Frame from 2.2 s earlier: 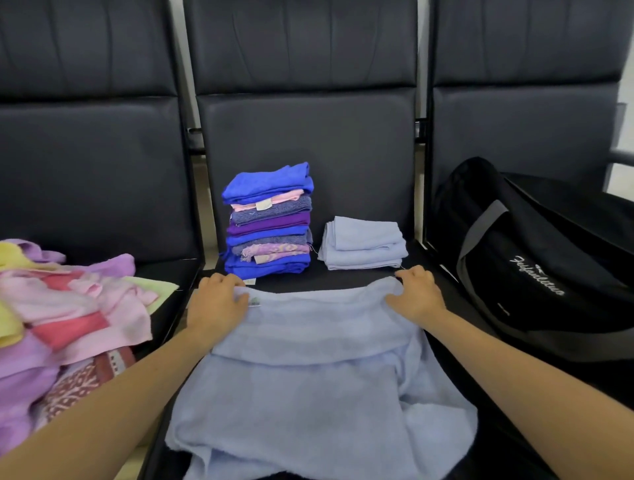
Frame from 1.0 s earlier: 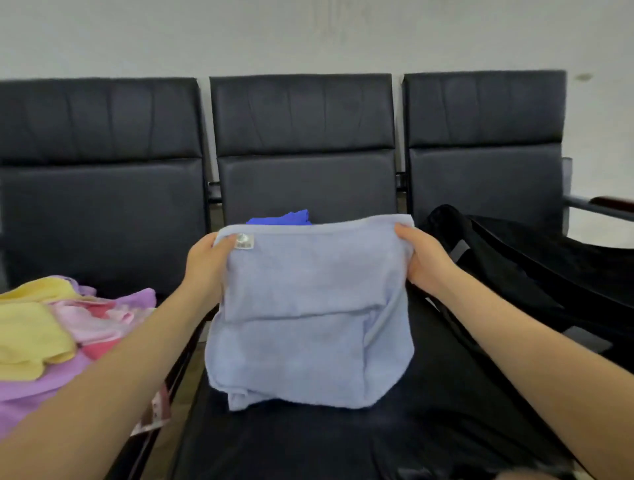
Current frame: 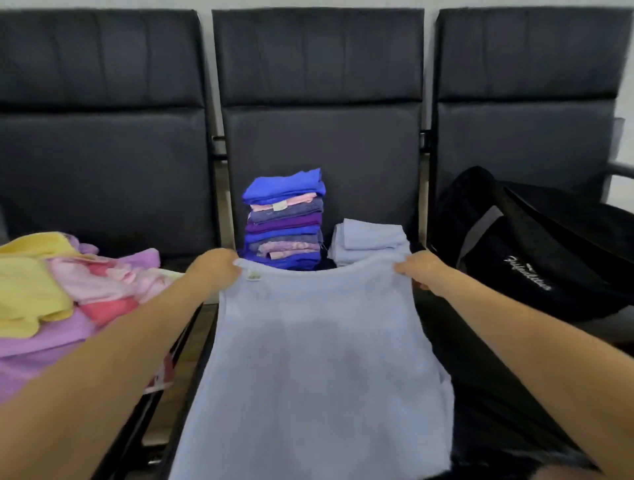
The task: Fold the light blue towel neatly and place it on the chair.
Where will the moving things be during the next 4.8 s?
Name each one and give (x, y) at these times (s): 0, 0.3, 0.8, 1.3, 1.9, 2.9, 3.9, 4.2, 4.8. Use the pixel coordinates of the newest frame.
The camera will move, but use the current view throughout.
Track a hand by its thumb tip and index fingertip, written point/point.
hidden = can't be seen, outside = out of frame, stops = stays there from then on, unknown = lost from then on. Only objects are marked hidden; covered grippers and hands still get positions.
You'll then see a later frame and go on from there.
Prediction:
light blue towel: (317, 374) (317, 367) (316, 374) (315, 357) (319, 359) (321, 362) (332, 343) (329, 357) (323, 329)
left hand: (237, 265)/(236, 270) (236, 273)/(230, 267) (304, 296)/(311, 286) outside/(374, 400) outside/(373, 394) (384, 461)/(376, 412) (237, 332)/(239, 350) (247, 331)/(246, 344) (242, 275)/(241, 258)
right hand: (397, 268)/(401, 272) (385, 267)/(388, 276) (405, 300)/(406, 308) (429, 384)/(432, 374) (487, 388)/(480, 397) (486, 403)/(492, 385) (439, 318)/(442, 336) (427, 327)/(424, 334) (402, 280)/(407, 271)

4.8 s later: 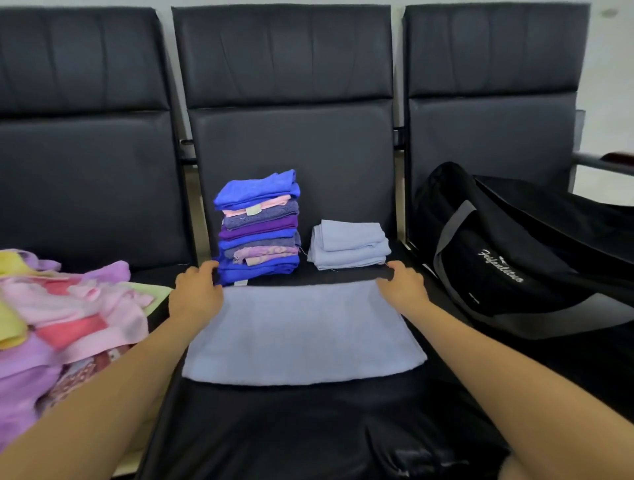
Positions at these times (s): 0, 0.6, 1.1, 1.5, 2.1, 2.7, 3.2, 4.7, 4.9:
light blue towel: (304, 334) (301, 337) (282, 352) (288, 353) (326, 342) (301, 346) (309, 325) (346, 227) (346, 227)
left hand: (216, 284)/(215, 266) (215, 324)/(209, 306) (233, 330)/(230, 302) (275, 328)/(264, 315) (304, 335)/(296, 317) (278, 332)/(276, 329) (280, 289)/(311, 304) (289, 234)/(283, 252) (215, 262)/(215, 277)
right hand: (381, 280)/(386, 269) (370, 314)/(379, 314) (318, 294)/(318, 300) (331, 320)/(339, 325) (350, 299)/(350, 306) (316, 336)/(332, 343) (316, 308)/(310, 294) (351, 220)/(352, 209) (277, 259)/(273, 259)

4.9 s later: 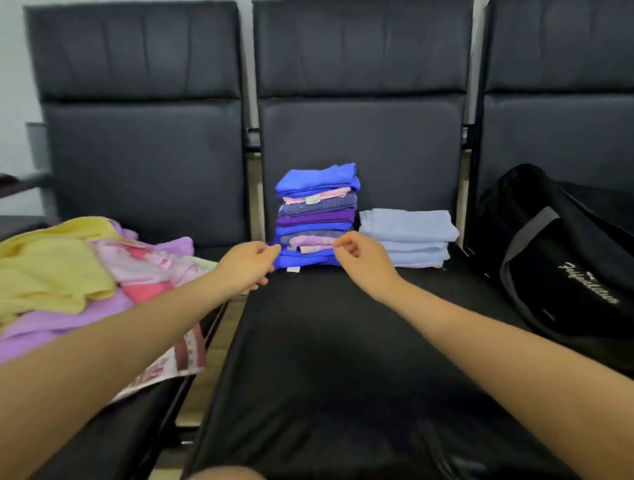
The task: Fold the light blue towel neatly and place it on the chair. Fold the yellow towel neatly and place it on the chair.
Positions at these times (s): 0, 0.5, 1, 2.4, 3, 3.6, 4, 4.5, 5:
yellow striped towel: (54, 267) (26, 275) outside (404, 284) (385, 361) (373, 361) (351, 345) (374, 325) (382, 328)
left hand: (279, 245)/(277, 260) (6, 311)/(1, 299) outside (337, 168)/(347, 183) (335, 301)/(350, 310) (324, 318)/(309, 338) (305, 269)/(300, 267) (341, 285)/(334, 287) (310, 266)/(302, 244)
right hand: (337, 249)/(333, 248) (140, 280)/(143, 291) (40, 284)/(83, 275) (422, 167)/(445, 175) (402, 301)/(392, 304) (370, 326)/(380, 335) (371, 311)/(362, 324) (449, 232)/(447, 239) (445, 244)/(444, 256)

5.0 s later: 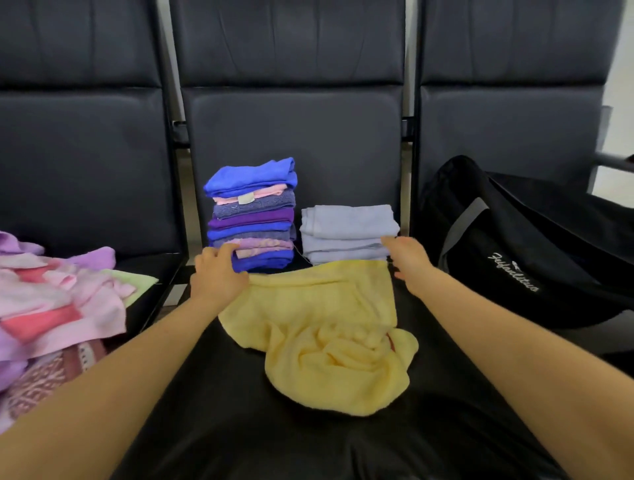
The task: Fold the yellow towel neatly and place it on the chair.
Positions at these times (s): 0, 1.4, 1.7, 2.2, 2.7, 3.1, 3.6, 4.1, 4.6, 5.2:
yellow striped towel: (325, 332) (327, 296) (331, 330) (316, 348) (309, 291) (315, 391) (315, 387) (290, 357) (301, 381) (299, 369)
left hand: (244, 272)/(235, 248) (250, 249)/(253, 239) (265, 275)/(267, 272) (291, 387)/(274, 398) (241, 232)/(255, 227) (268, 376)/(271, 369) (253, 376)/(263, 368) (207, 349)/(216, 314) (206, 340)/(218, 331) outside/(279, 452)
right hand: (384, 239)/(384, 251) (421, 239)/(421, 237) (402, 256)/(394, 255) (355, 352)/(368, 361) (385, 204)/(366, 213) (366, 341)/(373, 353) (370, 379)/(387, 387) (391, 306)/(377, 311) (418, 311)/(410, 307) (327, 460)/(326, 436)

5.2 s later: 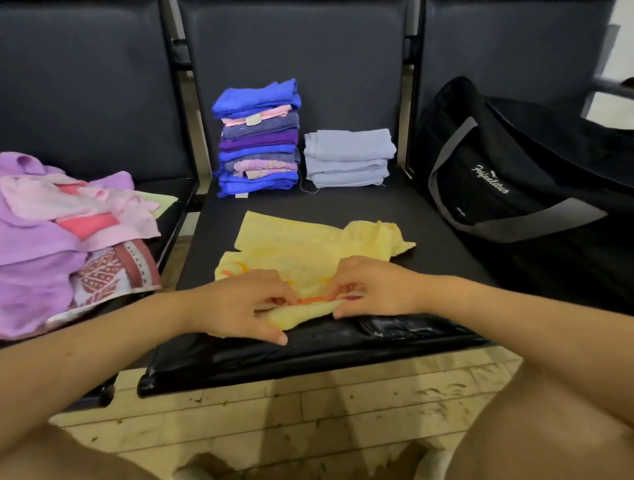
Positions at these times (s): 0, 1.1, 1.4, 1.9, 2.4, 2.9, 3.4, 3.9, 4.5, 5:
yellow striped towel: (307, 262) (318, 257) (319, 258) (322, 257) (336, 268) (331, 262) (314, 260) (312, 263) (312, 260) (314, 203)
left hand: (290, 338)/(296, 310) (267, 237)/(262, 252) (277, 230)/(269, 251) (268, 214)/(272, 232) (279, 235)/(273, 255) (283, 222)/(275, 247) (276, 213)/(272, 219) (273, 220)/(270, 216) (261, 226)/(259, 225) (234, 123)/(241, 127)
right hand: (332, 312)/(331, 301) (375, 217)/(382, 231) (353, 238)/(366, 240) (362, 234)/(379, 248) (370, 242)/(390, 256) (386, 230)/(397, 247) (364, 232)/(385, 238) (380, 234)/(381, 231) (393, 234)/(409, 241) (416, 107)/(427, 140)

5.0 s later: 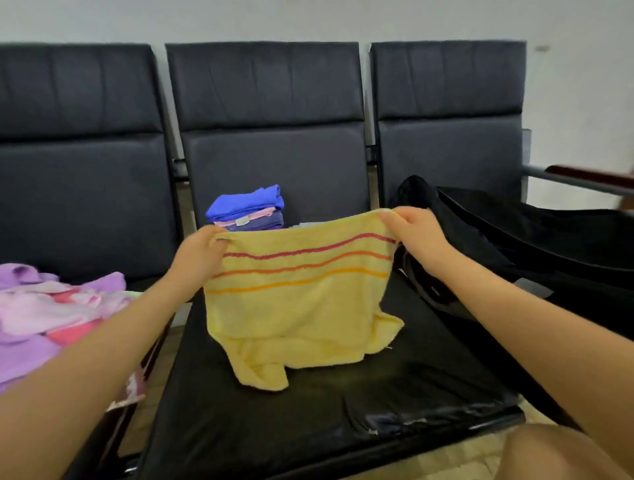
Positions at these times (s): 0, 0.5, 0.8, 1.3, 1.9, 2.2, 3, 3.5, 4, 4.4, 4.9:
yellow striped towel: (299, 297) (299, 238) (306, 337) (316, 399) (302, 358) (301, 358) (303, 345) (302, 346) (302, 346) (297, 347) (291, 341)
left hand: (226, 233)/(232, 235) (177, 110)/(185, 107) (203, 184)/(210, 186) (227, 293)/(223, 303) (224, 284)/(216, 277) (239, 297)/(233, 286) (300, 377)/(297, 371) (302, 375)/(301, 371) (305, 377)/(305, 370) (330, 437)/(325, 405) (298, 371)/(286, 347)
right hand: (378, 213)/(392, 237) (398, 82)/(401, 98) (391, 165)/(386, 178) (364, 283)/(373, 292) (350, 276)/(360, 262) (365, 295)/(370, 288) (379, 335)/(381, 346) (391, 366)/(399, 363) (414, 339)/(411, 325) (369, 394)/(373, 382) (353, 334)/(358, 335)

